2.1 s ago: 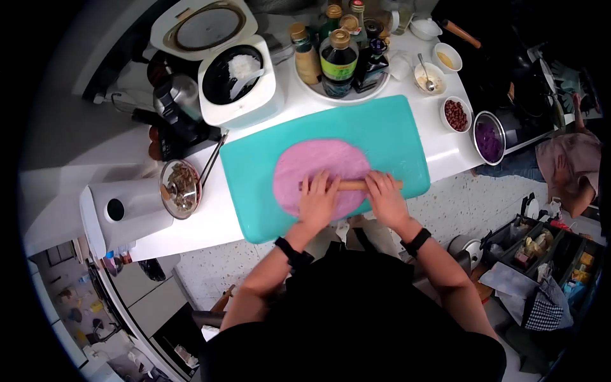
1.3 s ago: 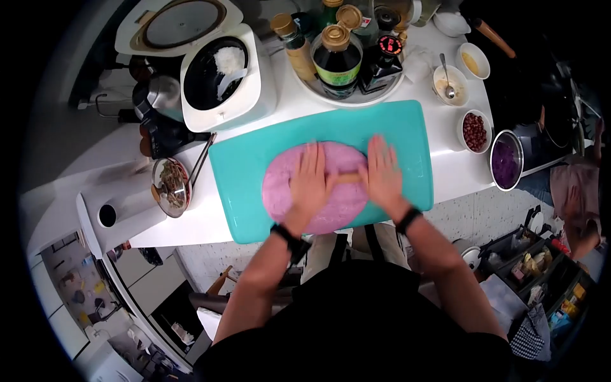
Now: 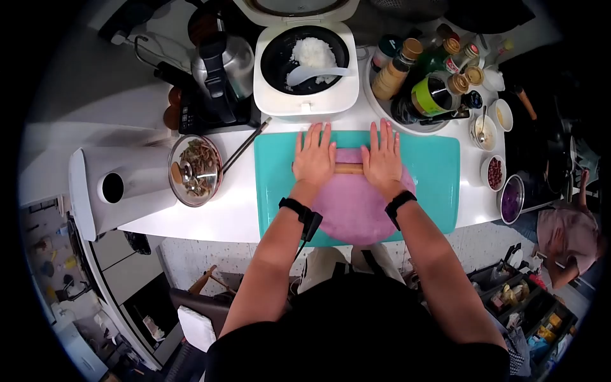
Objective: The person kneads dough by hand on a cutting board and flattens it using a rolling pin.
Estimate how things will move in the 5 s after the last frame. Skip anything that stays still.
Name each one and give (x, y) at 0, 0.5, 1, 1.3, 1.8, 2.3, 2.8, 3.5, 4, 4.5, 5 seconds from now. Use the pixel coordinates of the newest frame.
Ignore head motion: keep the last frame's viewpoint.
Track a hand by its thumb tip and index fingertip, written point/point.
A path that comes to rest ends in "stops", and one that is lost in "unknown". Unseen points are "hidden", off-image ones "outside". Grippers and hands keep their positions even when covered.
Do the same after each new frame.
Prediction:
wooden rolling pin: (347, 168) (353, 166) (355, 219) (355, 237) (374, 263) (411, 195) (416, 192) (411, 178) (390, 208) (368, 144) (371, 157)
purple dough: (359, 196) (361, 194) (364, 201) (364, 200) (370, 209) (372, 201) (370, 196) (375, 197) (369, 200) (364, 189) (369, 191)
left hand: (335, 151)/(327, 130) (345, 154)/(336, 129) (338, 181)/(331, 156) (339, 214)/(332, 190) (344, 241)/(352, 227) (377, 173)/(376, 150) (376, 191)/(371, 165) (380, 158)/(378, 131) (356, 207)/(361, 190) (350, 141)/(349, 121) (355, 164)/(348, 139)
right hand: (363, 152)/(375, 128) (366, 156)/(377, 134) (365, 186)/(377, 162) (359, 216)/(369, 194) (382, 242)/(381, 226) (401, 177)/(414, 158) (400, 195)/(410, 174) (398, 159)/(410, 137) (399, 204)/(399, 188) (373, 142)/(379, 118) (369, 173)/(381, 145)

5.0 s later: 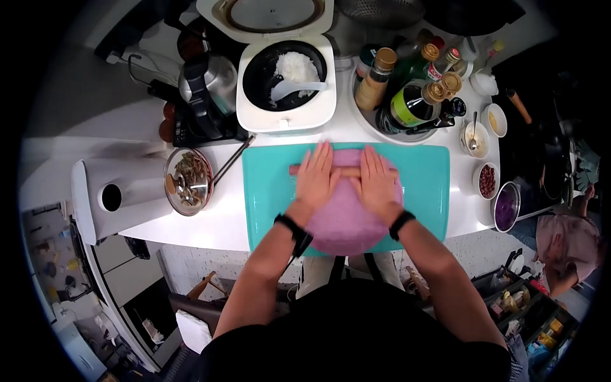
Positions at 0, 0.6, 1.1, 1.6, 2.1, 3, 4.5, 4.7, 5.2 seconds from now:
wooden rolling pin: (344, 172) (341, 200) (341, 232) (345, 254) (427, 199) (424, 204) stops
purple dough: (351, 202) (349, 205) (349, 204) (351, 207) (353, 211) (348, 241) (345, 244) (344, 215) (344, 223)
left hand: (338, 176)/(330, 152) (329, 178)/(320, 155) (327, 218)/(322, 195) (329, 262)/(332, 245) (358, 189)/(358, 159) (346, 261)/(356, 248) (302, 258)/(301, 247) (300, 227)/(297, 223) (316, 251)/(315, 240)
right hand: (352, 184)/(364, 156) (352, 180)/(360, 157) (353, 218)/(363, 196) (356, 260)/(363, 243) (432, 230)/(440, 220) (374, 251)/(371, 245) (387, 253)/(389, 245) (386, 219)/(391, 209) (375, 251)/(381, 247)

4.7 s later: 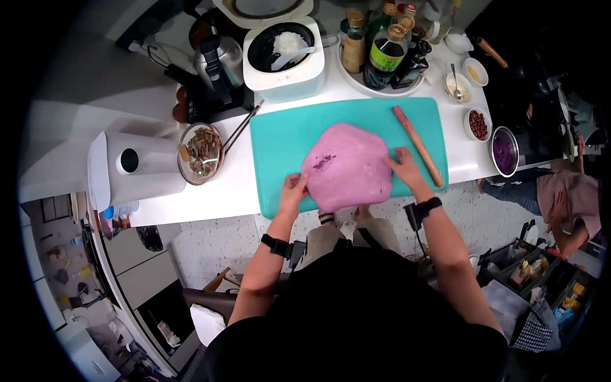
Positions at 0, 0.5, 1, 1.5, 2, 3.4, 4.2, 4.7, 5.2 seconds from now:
wooden rolling pin: (418, 144) (418, 144) (423, 145) (415, 140) (340, 173) (337, 155) (350, 125) (344, 104) (338, 104)
purple dough: (347, 167) (347, 172) (346, 172) (346, 172) (346, 168) (340, 160) (354, 156) (353, 145) (341, 153)
left hand: (306, 175)/(303, 176) (323, 194)/(321, 187) (305, 184)/(289, 171) (308, 167)/(293, 153) (328, 178)/(315, 157) (329, 172)/(319, 150) (345, 117)/(337, 97) (343, 102)/(337, 86) (310, 117)/(305, 103)
right hand: (385, 159)/(389, 152) (380, 194)/(386, 190) (438, 175)/(444, 166) (422, 163)/(425, 150) (355, 179)/(353, 156) (359, 170)/(361, 145) (361, 116)/(369, 95) (360, 106)/(362, 94) (367, 121)/(364, 116)

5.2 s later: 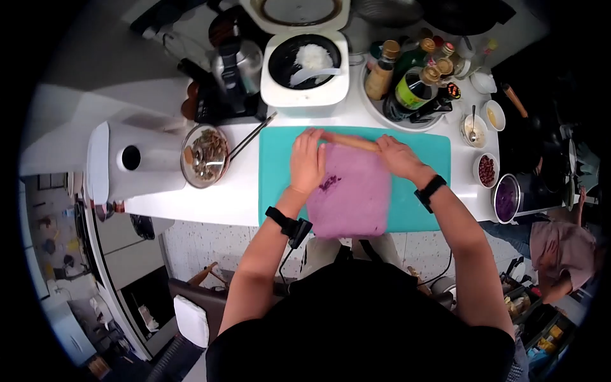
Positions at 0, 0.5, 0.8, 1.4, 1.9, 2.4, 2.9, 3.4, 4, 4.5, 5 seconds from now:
wooden rolling pin: (357, 142) (313, 201) (309, 182) (311, 163) (320, 199) (333, 232) (430, 175) (420, 200) stops
purple dough: (350, 190) (343, 185) (337, 187) (337, 184) (344, 188) (349, 193) (356, 195) (357, 234) (354, 257) (338, 194) (341, 200)
left hand: (325, 147)/(322, 132) (314, 192)/(307, 171) (308, 162)/(300, 144) (314, 153)/(303, 134) (322, 178)/(312, 157) (338, 210)/(334, 178) (368, 159)/(371, 144) (352, 237)/(354, 230) (293, 281)/(296, 273) (302, 228)/(293, 219) (311, 228)/(310, 221)
right hand: (380, 156)/(377, 150) (337, 202)/(345, 179) (336, 165)/(347, 143) (339, 158)/(349, 135) (342, 184)/(350, 163) (364, 236)/(357, 219) (431, 206)/(437, 190) (368, 238)/(368, 220) (402, 194)/(410, 176) (376, 225)/(382, 220) (358, 227)/(367, 221)

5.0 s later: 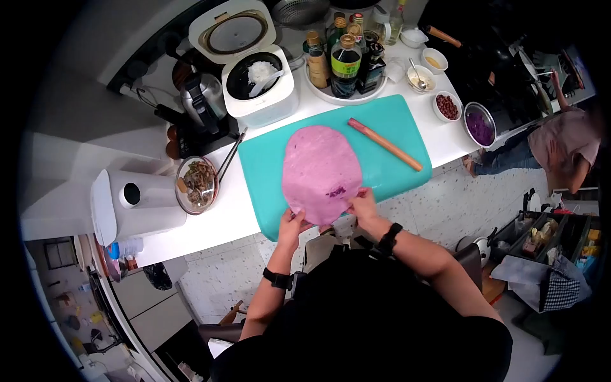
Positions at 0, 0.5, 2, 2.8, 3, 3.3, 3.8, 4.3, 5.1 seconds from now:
wooden rolling pin: (386, 144) (386, 144) (332, 141) (310, 152) (308, 154) (295, 159) (286, 166) (311, 162) (291, 125)
purple dough: (322, 175) (326, 175) (320, 161) (325, 164) (324, 166) (325, 163) (325, 163) (321, 164) (315, 157)
left hand: (304, 210)/(302, 206) (305, 203)/(292, 200) (348, 142)/(358, 125) (320, 158)/(332, 138) (335, 155)/(345, 136) (309, 167)/(320, 147) (290, 170)/(293, 147) (304, 169)/(295, 154) (279, 124)/(274, 124)
right hand: (348, 196)/(354, 189) (385, 181)/(388, 167) (345, 162)/(368, 158) (314, 175)/(336, 166) (326, 170)/(348, 163) (297, 183)/(321, 175) (297, 201)/(301, 186) (338, 172)/(329, 161) (310, 116)/(314, 103)

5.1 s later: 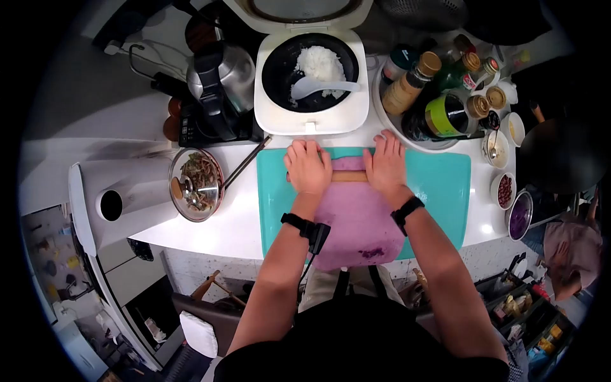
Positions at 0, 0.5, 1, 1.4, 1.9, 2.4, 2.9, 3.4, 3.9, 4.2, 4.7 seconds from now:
wooden rolling pin: (345, 176) (348, 222) (377, 215) (380, 192) (381, 177) (377, 216) (347, 235) (352, 220) (350, 202) (347, 213) (354, 194)
purple dough: (356, 213) (359, 220) (361, 216) (363, 214) (362, 215) (356, 219) (361, 220) (364, 223) (365, 217) (357, 217) (359, 213)
left hand: (323, 150)/(316, 147) (332, 231)/(326, 212) (369, 209)/(363, 184) (374, 181)/(370, 155) (377, 176)/(377, 149) (362, 230)/(364, 210) (338, 246)/(332, 221) (342, 214)/(333, 184) (345, 180)/(338, 152) (343, 199)/(338, 172) (350, 176)/(350, 151)
right hand: (367, 153)/(377, 136) (369, 232)/(372, 211) (396, 208)/(409, 185) (400, 178)/(407, 157) (397, 168)/(404, 149) (401, 222)/(399, 210) (355, 238)/(362, 213) (361, 205)/(367, 179) (360, 178)/(365, 157) (356, 204)/(361, 187) (371, 181)/(382, 156)

